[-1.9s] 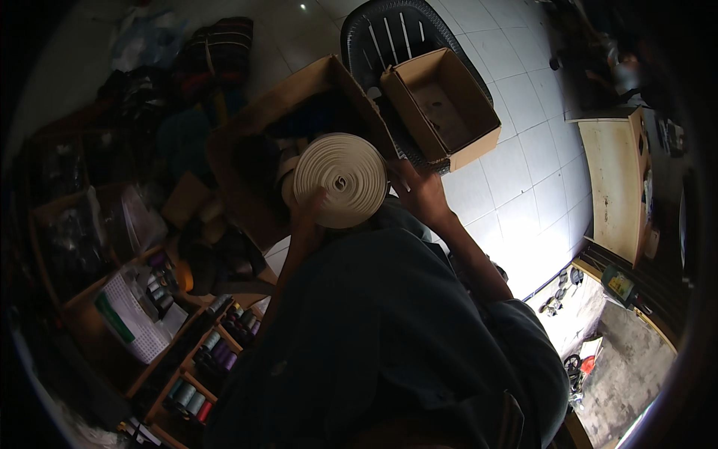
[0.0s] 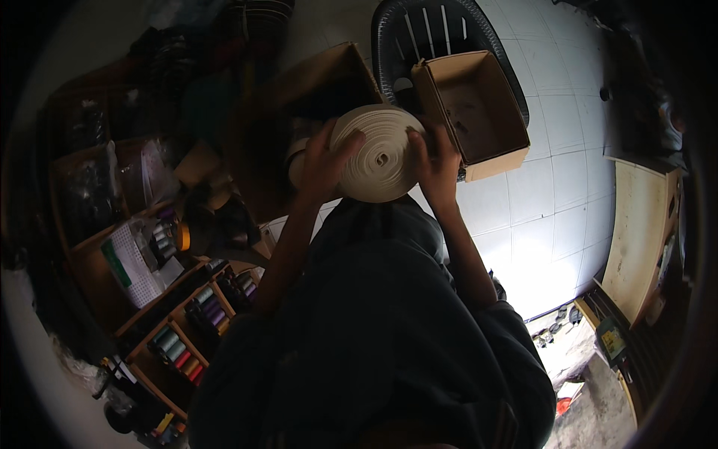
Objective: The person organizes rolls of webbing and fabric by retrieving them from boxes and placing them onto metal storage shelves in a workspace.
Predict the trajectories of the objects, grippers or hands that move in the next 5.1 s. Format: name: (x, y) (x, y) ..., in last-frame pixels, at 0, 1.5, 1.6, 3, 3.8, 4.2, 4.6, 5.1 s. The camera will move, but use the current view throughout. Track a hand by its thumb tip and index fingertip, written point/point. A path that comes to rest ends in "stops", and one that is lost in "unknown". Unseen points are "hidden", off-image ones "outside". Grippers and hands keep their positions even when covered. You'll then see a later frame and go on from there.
cream webbing roll: (379, 157) (394, 205) (393, 206) (507, 309) (609, 249) (636, 197) (656, 146) hidden
cream webbing roll with a loose end: (298, 164) (324, 173) (325, 173) (617, 352) (637, 202) (645, 150) (647, 113) hidden
left hand: (361, 136)/(360, 127) (326, 177)/(309, 162) (327, 177)/(311, 161) (618, 328)/(639, 282) (632, 191)/(628, 178) (635, 143)/(638, 135) (645, 106)/(635, 96) unknown
right hand: (413, 135)/(420, 119) (381, 220)/(390, 204) (380, 220)/(389, 205) (513, 322)/(520, 309) (614, 270)/(615, 262) (642, 210)/(641, 202) (663, 157)/(660, 148) unknown

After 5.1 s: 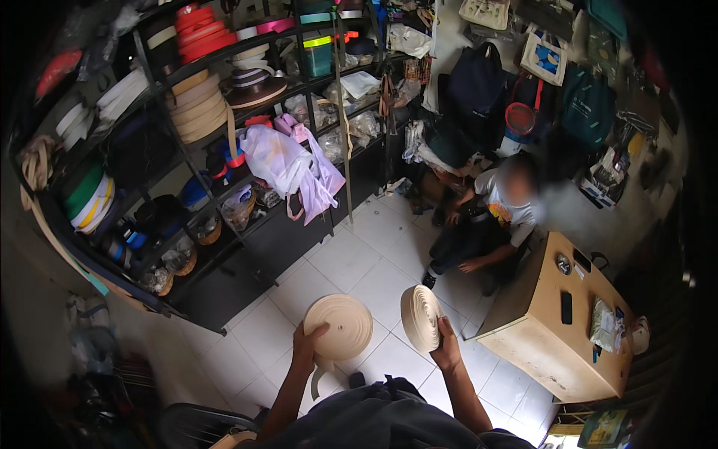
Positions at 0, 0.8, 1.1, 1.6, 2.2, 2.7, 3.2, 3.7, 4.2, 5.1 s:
cream webbing roll: (422, 319) (431, 169) (428, 126) (423, 50) outside hidden hidden hidden hidden hidden
cream webbing roll with a loose end: (339, 327) (365, 212) (372, 181) (385, 103) (387, 100) (385, 104) (391, 96) (389, 87) (386, 112) (407, 125)
left hand: (326, 329)/(322, 318) (357, 205)/(352, 207) (365, 175)/(359, 176) (375, 100)/(370, 100) (381, 97)/(374, 99) (382, 100)/(372, 104) (386, 94)/(375, 96) (382, 85)/(375, 88) (376, 111)/(369, 114) (400, 121)/(397, 121)
right hand: (441, 321)/(434, 312) (447, 168)/(441, 165) (444, 126)/(439, 124) (438, 52)/(433, 50) outside outside unknown

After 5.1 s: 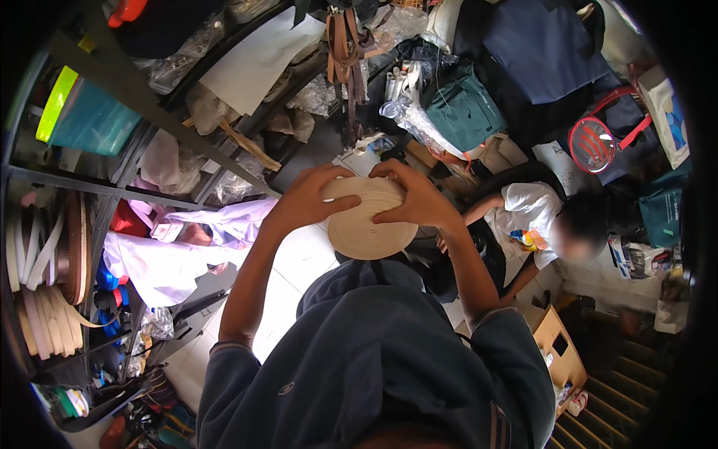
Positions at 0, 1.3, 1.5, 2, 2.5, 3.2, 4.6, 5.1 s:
cream webbing roll with a loose end: (371, 217) (324, 136) (313, 111) (379, 48) (420, 9) hidden hidden hidden
left hand: (356, 204)/(350, 182) (279, 133)/(282, 128) (262, 111)/(268, 106) (330, 41)/(322, 43) (396, 11)/(377, 6) outside (388, 58)/(392, 54) (403, 63)/(406, 58)
right hand: (378, 220)/(375, 178) (349, 204)/(343, 182) (358, 205)/(351, 183) (444, 72)/(448, 61) (455, 23)/(456, 12) unknown

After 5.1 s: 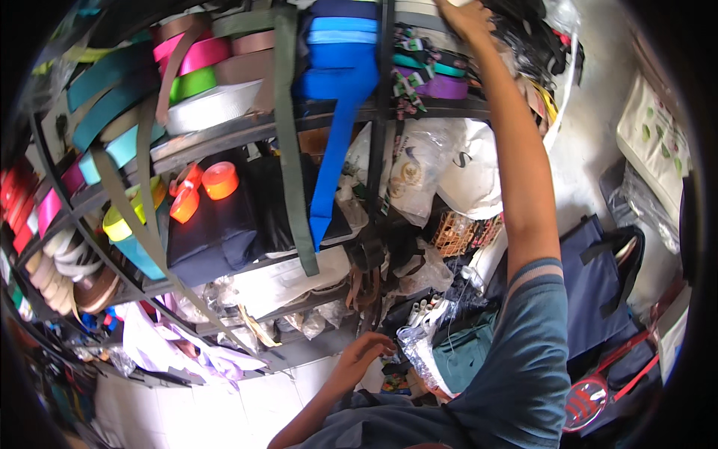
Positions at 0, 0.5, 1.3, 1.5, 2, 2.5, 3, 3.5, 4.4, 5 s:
left hand: (380, 347)/(388, 341) (288, 370)/(293, 364) outside outside unknown
right hand: outside/(497, 9) (398, 172)/(402, 140) (180, 438)/(180, 442) (154, 440)/(159, 446) outside unknown

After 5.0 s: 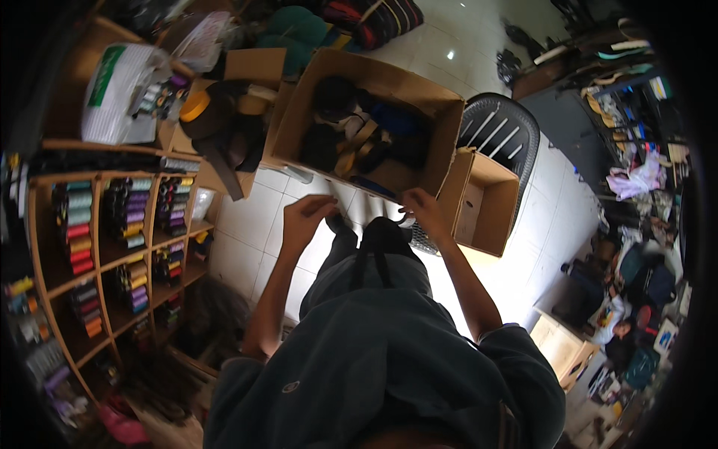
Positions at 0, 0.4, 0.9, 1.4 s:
left hand: (332, 208)/(329, 192) (367, 153)/(362, 138) (374, 172)/(361, 149) (365, 171)/(361, 151)
right hand: (407, 197)/(404, 196) (405, 159)/(414, 152) (404, 174)/(404, 158) (398, 186)/(400, 173)

